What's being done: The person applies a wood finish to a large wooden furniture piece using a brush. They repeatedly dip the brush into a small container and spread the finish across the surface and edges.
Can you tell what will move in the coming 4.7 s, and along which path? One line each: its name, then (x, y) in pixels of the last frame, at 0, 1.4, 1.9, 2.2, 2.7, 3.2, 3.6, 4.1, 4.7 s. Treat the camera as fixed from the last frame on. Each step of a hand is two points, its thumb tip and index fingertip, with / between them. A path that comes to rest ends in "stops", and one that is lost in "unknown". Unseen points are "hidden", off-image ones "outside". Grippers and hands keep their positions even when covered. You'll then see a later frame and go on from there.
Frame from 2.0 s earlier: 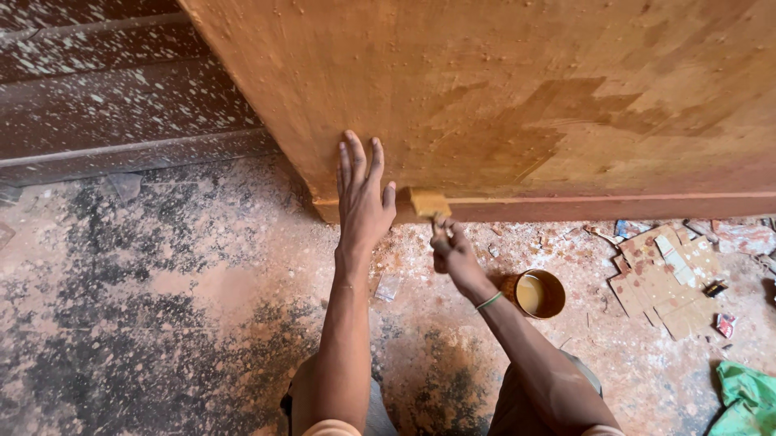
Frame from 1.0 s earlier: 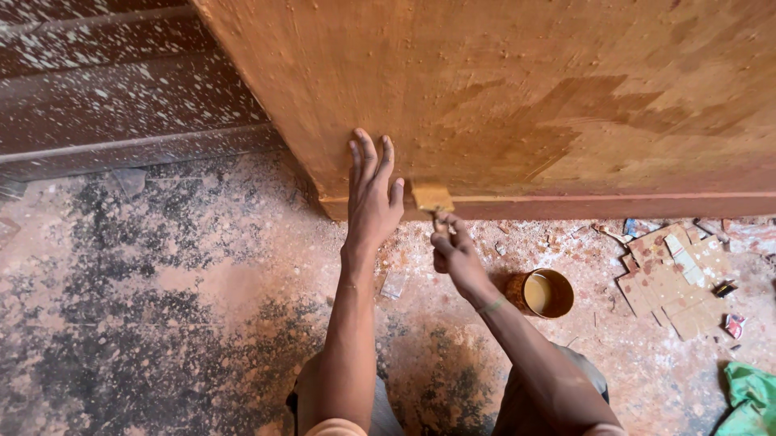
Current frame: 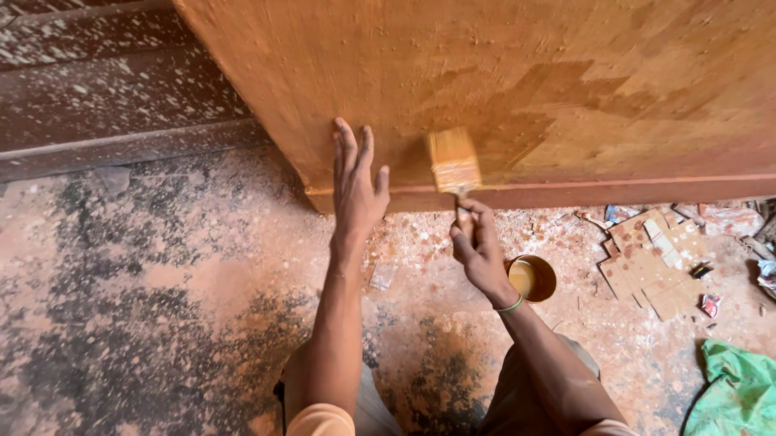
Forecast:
flat wooden-handled paintbrush: (458, 184) (461, 211) (293, 211) (376, 199) (350, 195) (455, 183) (335, 191) (431, 184) (356, 196)
left hand: (383, 169)/(366, 127) (450, 241)/(452, 227) (324, 215)/(303, 207) (399, 226)/(376, 204) (385, 210)/(387, 209) (447, 226)/(439, 191) (372, 211)/(346, 193) (430, 226)/(416, 194) (366, 240)/(355, 209)
right hand: (455, 233)/(462, 207) (499, 119)/(521, 81) (498, 115)/(521, 76) (496, 115)/(514, 77) (495, 115)/(515, 76) (494, 115)/(512, 75) (492, 113)/(512, 74) (494, 112)/(514, 72) (497, 108)/(516, 71)

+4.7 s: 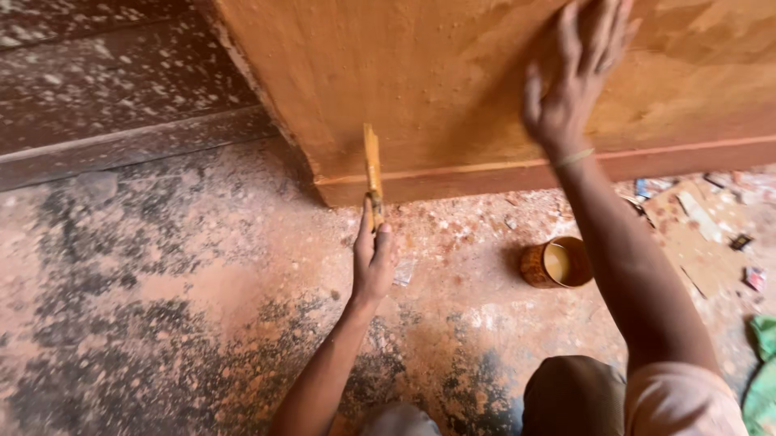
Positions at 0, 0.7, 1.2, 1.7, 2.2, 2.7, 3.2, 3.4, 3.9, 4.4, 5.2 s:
flat wooden-handled paintbrush: (373, 179) (549, 174) (647, 168) (513, 183) (648, 167) (564, 178) (577, 177) (490, 199) (636, 183) (536, 178) (480, 183)
left hand: (388, 228)/(372, 195) (529, 233)/(511, 184) (451, 159)/(433, 114) (431, 166)/(401, 111) (431, 164)/(401, 107) (426, 164)/(396, 110) (429, 164)/(403, 108) (428, 164)/(402, 107) (429, 163)/(404, 107) (428, 164)/(402, 108) (423, 141)/(408, 90)
right hand: (534, 68)/(561, 20) (527, 217)/(528, 193) (630, 191)/(635, 178) (519, 205)/(511, 196) (631, 186)/(636, 178) (562, 205)/(560, 191) (562, 210)/(567, 197) (505, 229)/(499, 212) (617, 196)/(628, 184) (538, 211)/(535, 192) (492, 223)/(491, 193)

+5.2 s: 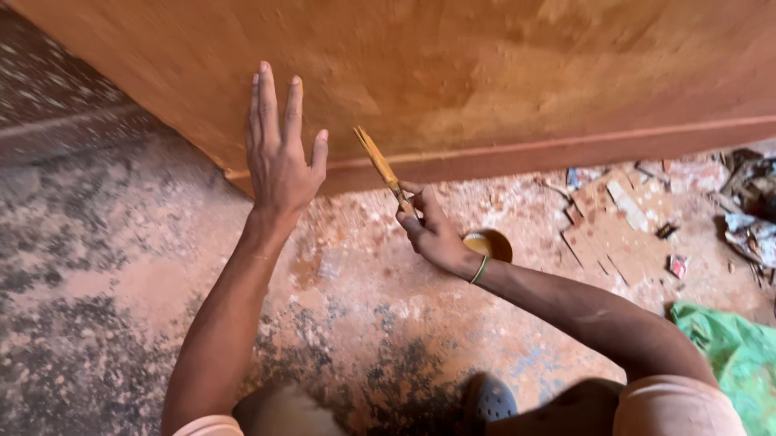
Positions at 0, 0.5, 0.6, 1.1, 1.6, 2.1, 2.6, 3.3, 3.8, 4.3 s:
flat wooden-handled paintbrush: (388, 177) (540, 132) (548, 121) (347, 166) outside (389, 175) (401, 96) (398, 175) (410, 75) (419, 184)
left hand: (320, 134)/(290, 82) (314, 105)/(267, 24) (315, 111)/(275, 30) (311, 113)/(271, 39) (311, 110)/(274, 39) (307, 110)/(271, 35) (309, 107)/(275, 35) (308, 103)/(273, 32) (308, 103)/(274, 32) (307, 101)/(268, 29)
right hand: (402, 217)/(401, 186) (514, 163)/(536, 138) (515, 159)/(540, 134) (362, 200)/(360, 179) (522, 93)/(573, 27) (392, 211)/(393, 180) (411, 162)/(408, 110) (398, 200)/(393, 177) (412, 149)/(419, 91) (418, 215)/(421, 187)

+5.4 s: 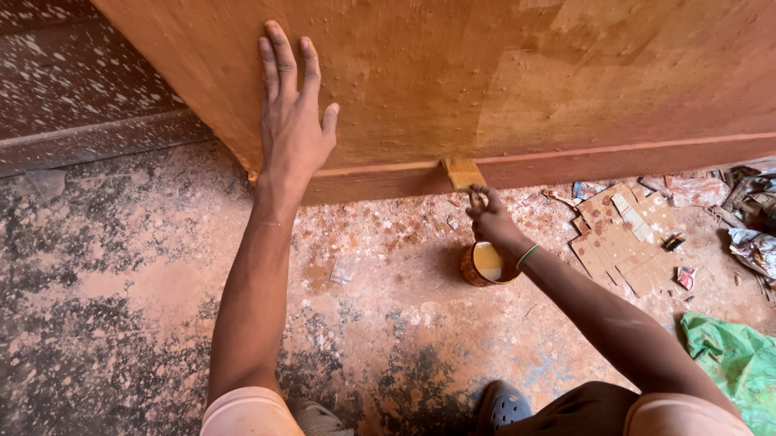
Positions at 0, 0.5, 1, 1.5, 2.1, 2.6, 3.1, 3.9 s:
flat wooden-handled paintbrush: (468, 182) (580, 45) (472, 179) (540, 116) (498, 171) (581, 113) (523, 177) (524, 244)
left hand: (335, 105)/(303, 36) (336, 108)/(303, 34) (336, 108)/(301, 35) (339, 108)/(304, 35) (343, 105)/(301, 36) (344, 105)/(299, 36) (347, 106)/(301, 42) (469, 226)/(470, 171)
right hand: (469, 213)/(470, 188) (551, 114)/(587, 56) (471, 211)/(476, 186) (544, 155)/(551, 121) (491, 205)/(501, 190) (576, 158)/(587, 128) (522, 201)/(531, 187) (547, 262)/(532, 247)

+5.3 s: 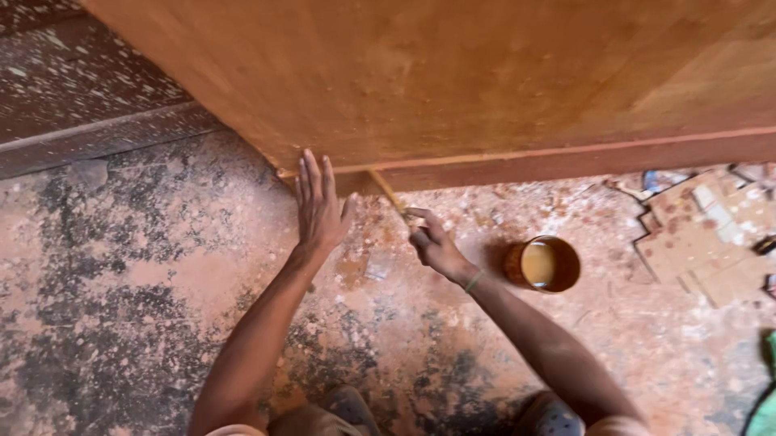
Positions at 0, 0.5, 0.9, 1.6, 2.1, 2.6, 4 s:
flat wooden-handled paintbrush: (396, 202) (482, 192) (373, 202) (370, 197) (465, 189) (342, 209) (505, 199)
left hand: (353, 196)/(321, 157) (353, 188)/(326, 151) (351, 186)/(332, 152) (323, 184)/(300, 153) (312, 189)/(291, 162) (305, 184)/(298, 166) (344, 196)/(315, 163)
right hand: (412, 231)/(406, 211) (464, 213)/(470, 204) (382, 235)/(380, 218) (372, 225)/(372, 213) (450, 214)/(457, 201) (358, 233)/(354, 218) (490, 215)/(498, 207)

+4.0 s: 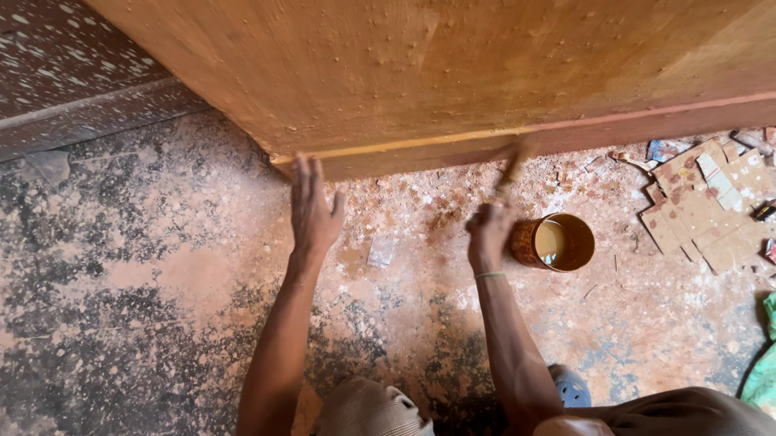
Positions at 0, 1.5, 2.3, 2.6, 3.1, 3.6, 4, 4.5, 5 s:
flat wooden-handled paintbrush: (506, 183) (544, 183) (566, 169) (452, 176) (531, 182) (314, 208) (456, 197) (333, 217) (473, 192)
left hand: (341, 188)/(309, 155) (355, 195)/(326, 153) (353, 194)/(325, 153) (353, 191)/(324, 152) (349, 192)/(317, 153) (279, 201)/(255, 160) (302, 198)/(283, 158) (301, 201)/(277, 162) (299, 194)/(286, 161)
right hand: (492, 200)/(498, 191) (534, 195)/(535, 188) (557, 180)/(555, 174) (450, 210)/(448, 193) (516, 192)/(519, 185) (334, 233)/(325, 220) (449, 214)/(450, 201) (346, 238)/(338, 228) (464, 211)/(469, 201)

